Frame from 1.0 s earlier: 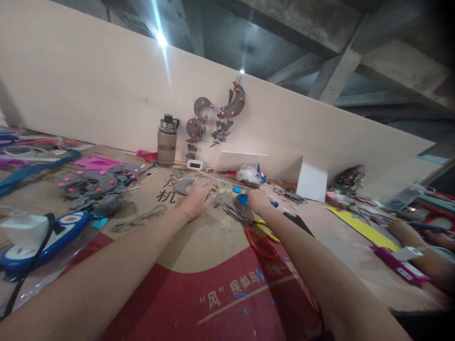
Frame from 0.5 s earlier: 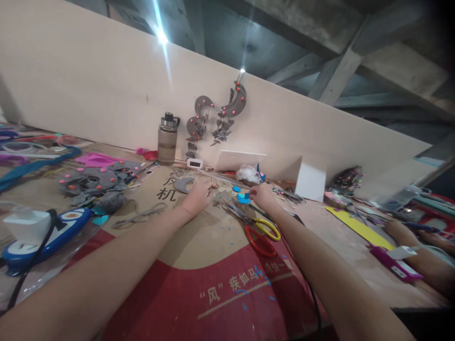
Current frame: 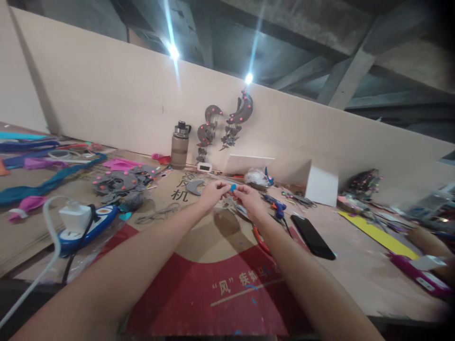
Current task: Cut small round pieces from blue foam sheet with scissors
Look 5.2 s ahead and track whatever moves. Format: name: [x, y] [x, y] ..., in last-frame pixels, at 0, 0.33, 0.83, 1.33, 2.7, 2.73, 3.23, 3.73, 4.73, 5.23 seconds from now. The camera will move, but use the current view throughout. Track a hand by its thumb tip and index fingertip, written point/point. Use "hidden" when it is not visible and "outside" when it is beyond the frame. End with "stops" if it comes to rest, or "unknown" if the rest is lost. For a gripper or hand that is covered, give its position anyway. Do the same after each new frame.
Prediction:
small round blue foam piece: [233, 188] [232, 185] [222, 183] [185, 175] [216, 162] [219, 164] [221, 165] [222, 165] hidden hidden
red and yellow scissors bunch: [260, 237] [260, 237] [260, 237] [267, 232] [188, 180] stops
loose jute twine: [158, 214] [158, 214] [158, 214] [158, 214] [158, 214] [158, 214] [155, 213] [222, 199] [233, 204] [233, 204]
left hand: [233, 187]/[231, 191] [234, 182]/[229, 185] [222, 178]/[220, 181] [189, 175]/[188, 174] [215, 162]/[217, 161] [218, 164]/[220, 163] [279, 255]/[284, 264] [222, 168]/[225, 166] unknown
right hand: [233, 190]/[234, 191] [234, 188]/[234, 187] [235, 192]/[231, 189] [266, 215]/[265, 215] [196, 172]/[195, 174] unknown

